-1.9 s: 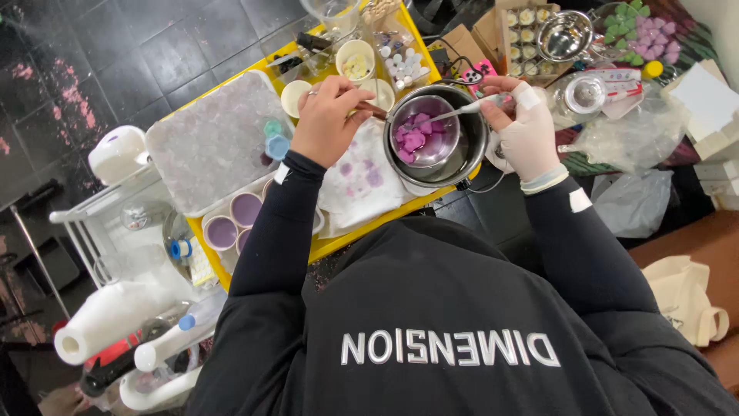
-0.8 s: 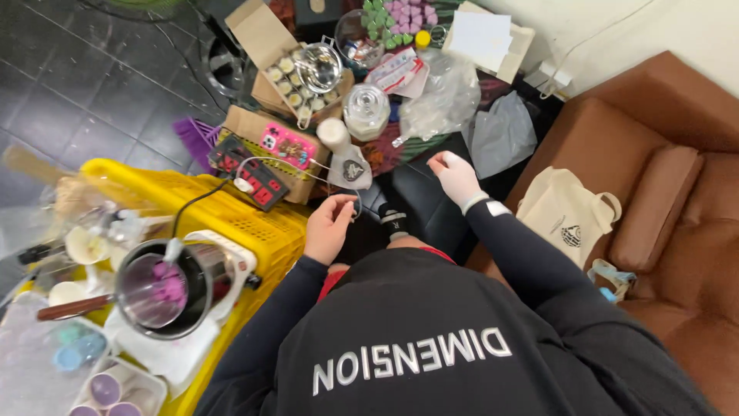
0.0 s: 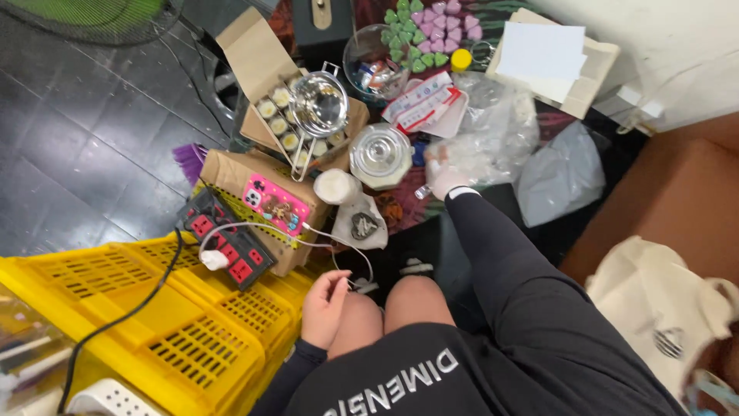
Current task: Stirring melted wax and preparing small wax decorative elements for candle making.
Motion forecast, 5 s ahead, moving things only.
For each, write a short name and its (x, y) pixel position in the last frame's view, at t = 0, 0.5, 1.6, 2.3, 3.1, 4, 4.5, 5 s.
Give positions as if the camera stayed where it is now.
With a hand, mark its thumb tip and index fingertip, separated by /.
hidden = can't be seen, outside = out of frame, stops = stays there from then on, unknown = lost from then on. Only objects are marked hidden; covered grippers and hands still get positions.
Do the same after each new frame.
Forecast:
clear plastic bag: (485, 136) (474, 129) (433, 231) (378, 395) outside outside outside outside
left hand: (346, 284)/(350, 277) (336, 280)/(340, 274) (333, 313)/(332, 293) (302, 404)/(284, 363) outside outside outside outside
right hand: (430, 172)/(427, 152) (468, 150)/(468, 144) (494, 215)/(498, 225) outside outside outside/(424, 399) outside (310, 388)/(291, 371)

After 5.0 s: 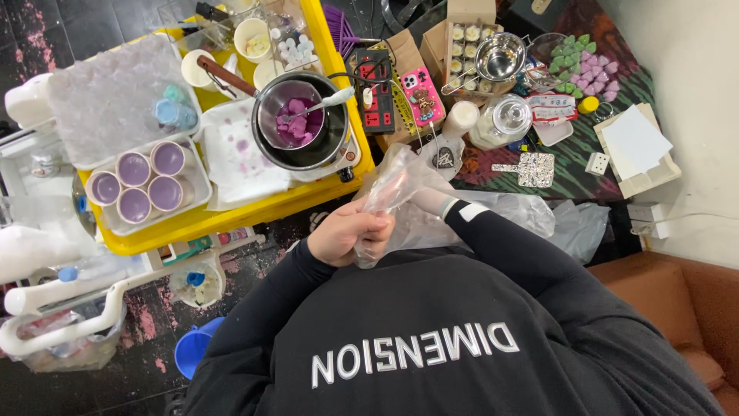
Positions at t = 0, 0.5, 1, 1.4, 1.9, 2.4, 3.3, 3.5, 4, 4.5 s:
clear plastic bag: (445, 210) (377, 232) (284, 271) (236, 271) (200, 236) (207, 245) (243, 223) (262, 221) (216, 250) (213, 243)
small clear plastic candle cup: hidden hidden hidden (225, 265) (168, 256) (223, 191) (147, 245) (156, 249) (225, 142) (199, 135)
left hand: (383, 222)/(406, 187) (295, 253)/(328, 211) (223, 276)/(266, 241) (176, 254)/(211, 216) (189, 259)/(207, 216) (131, 241)/(183, 206) (174, 233)/(208, 213) (184, 233)/(218, 222) (161, 241)/(200, 245) (168, 244)/(197, 213)
right hand: (406, 194)/(396, 175) (357, 236)/(326, 215) (301, 266)/(294, 233) (248, 281)/(246, 259) (173, 272)/(167, 251) (230, 199)/(245, 179) (159, 256)/(135, 214) (172, 266)/(140, 232) (234, 153)/(242, 133) (251, 210)/(249, 204)

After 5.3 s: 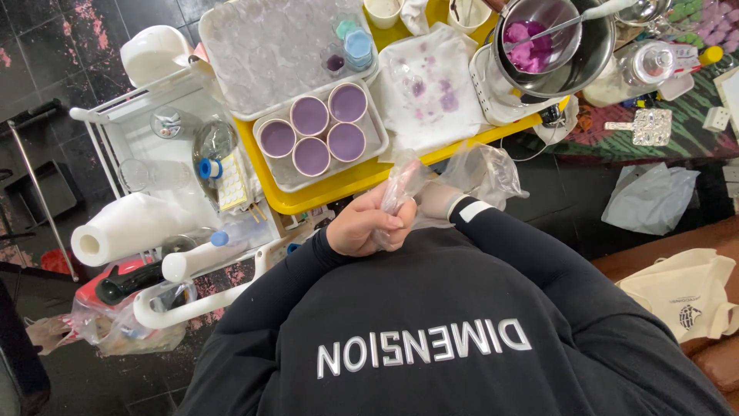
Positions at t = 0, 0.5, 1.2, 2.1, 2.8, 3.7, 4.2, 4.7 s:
clear plastic bag: (450, 183) (462, 186) (446, 191) (438, 189) (439, 196) (430, 185) (445, 188) (444, 184)
small clear plastic candle cup: hidden (427, 188) (437, 108) (423, 104) (418, 113) stops
left hand: (397, 222)/(421, 174) (383, 208)/(403, 155) (391, 227)/(408, 175) (388, 224)/(402, 175) (394, 225)/(410, 175) (379, 245)/(410, 182) (371, 233)/(400, 172) (371, 222)/(399, 168)
right hand: (408, 202)/(400, 193) (429, 194)/(429, 184) (427, 100)/(436, 114) (417, 93)/(447, 123) (425, 90)/(445, 103) (408, 198)/(408, 190) (413, 193)/(400, 175) (452, 216)/(450, 207)

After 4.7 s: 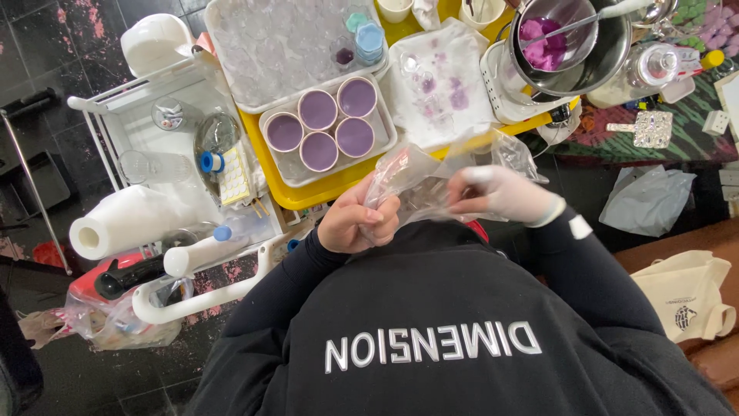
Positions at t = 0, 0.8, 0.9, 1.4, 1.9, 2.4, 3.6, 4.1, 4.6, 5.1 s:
clear plastic bag: (450, 179) (433, 188) (433, 187) (443, 186) (443, 188) (441, 191) (461, 173) (454, 181) (449, 189) (451, 188)
small clear plastic candle cup: (460, 194) (438, 58) stops
left hand: (376, 217)/(404, 163) (374, 232)/(402, 178) (374, 231)/(402, 176) (386, 225)/(416, 172) (385, 226)/(417, 176) (385, 227)/(417, 180) (406, 213)/(437, 160) (390, 228)/(428, 169) (365, 223)/(402, 167) (374, 229)/(412, 175)
right hand: (456, 212)/(454, 204) (440, 59)/(443, 60) (442, 68)/(443, 65) (442, 80)/(444, 66) (449, 92)/(451, 79) (453, 122)/(456, 104) (418, 204)/(408, 197) (400, 187)/(400, 183) (426, 205)/(416, 201) (420, 201)/(413, 198)

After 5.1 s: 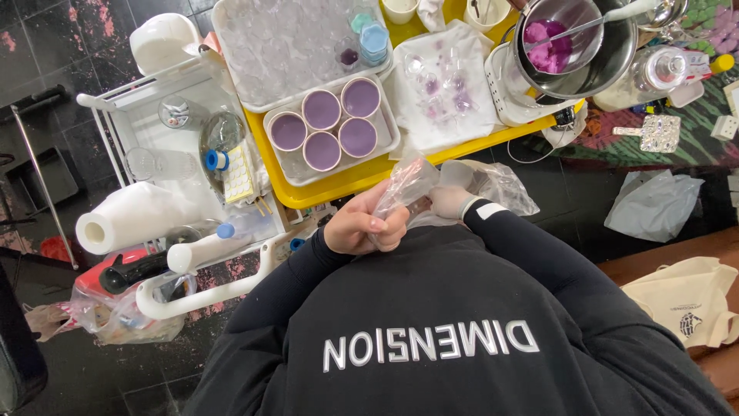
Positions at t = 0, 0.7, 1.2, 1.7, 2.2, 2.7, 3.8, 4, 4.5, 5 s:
clear plastic bag: (456, 187) (458, 188) (459, 186) (452, 181) (452, 172) (439, 174) (430, 166) (426, 167) (417, 169) (425, 168)
small clear plastic candle cup: hidden hidden (452, 179) (447, 188) (457, 183) (454, 119) (455, 113) (454, 130) (435, 144) (441, 120)
left hand: (379, 226)/(418, 174) (374, 211)/(409, 161) (385, 205)/(412, 156) (398, 199)/(407, 146) (419, 194)/(421, 156) (406, 187)/(401, 150) (383, 170)/(375, 137) stops
right hand: (425, 202)/(418, 198) (439, 197)/(430, 200) (444, 198)/(444, 183) (448, 183)/(451, 176) (435, 194)/(447, 178) (440, 137)/(449, 126) (445, 118)/(448, 103) (447, 144)/(454, 133) (431, 156)/(433, 142) (432, 134)/(439, 102)

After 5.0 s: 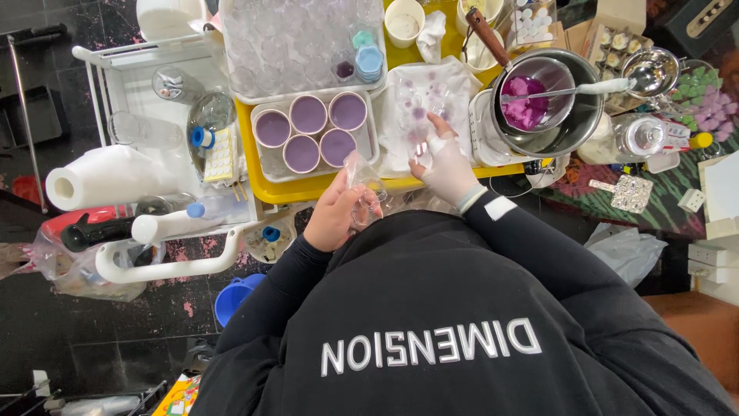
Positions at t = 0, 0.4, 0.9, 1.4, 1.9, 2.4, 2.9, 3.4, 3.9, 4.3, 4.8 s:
clear plastic bag: (398, 196) (401, 196) (401, 196) (396, 198) (376, 188) (396, 201) (413, 197) (414, 215) (410, 219) (420, 218) (409, 212)
small clear plastic candle cup: (421, 154) (418, 136) (427, 141) (416, 137) (416, 137) hidden hidden hidden hidden hidden hidden
small clear plastic candle cup: hidden hidden hidden hidden hidden hidden hidden hidden (413, 218) (442, 120) (438, 79)
left hand: (357, 189)/(358, 154) (359, 188)/(359, 155) (359, 188)/(360, 155) (362, 189)/(362, 156) (385, 199)/(383, 164) (372, 198)/(368, 163) (380, 201)/(389, 165) (373, 269)/(421, 204) (337, 234)/(377, 177) (344, 226)/(377, 179) (344, 235)/(377, 191)
right hand: (412, 163)/(425, 134) (405, 142)/(415, 119) (415, 163)/(439, 157) (412, 163)/(432, 152) (391, 221)/(378, 193) (406, 163)/(408, 135) (418, 217)/(411, 209) (398, 202)/(400, 198) (419, 220)/(410, 208) (437, 127)/(440, 114) (436, 83)/(426, 70)

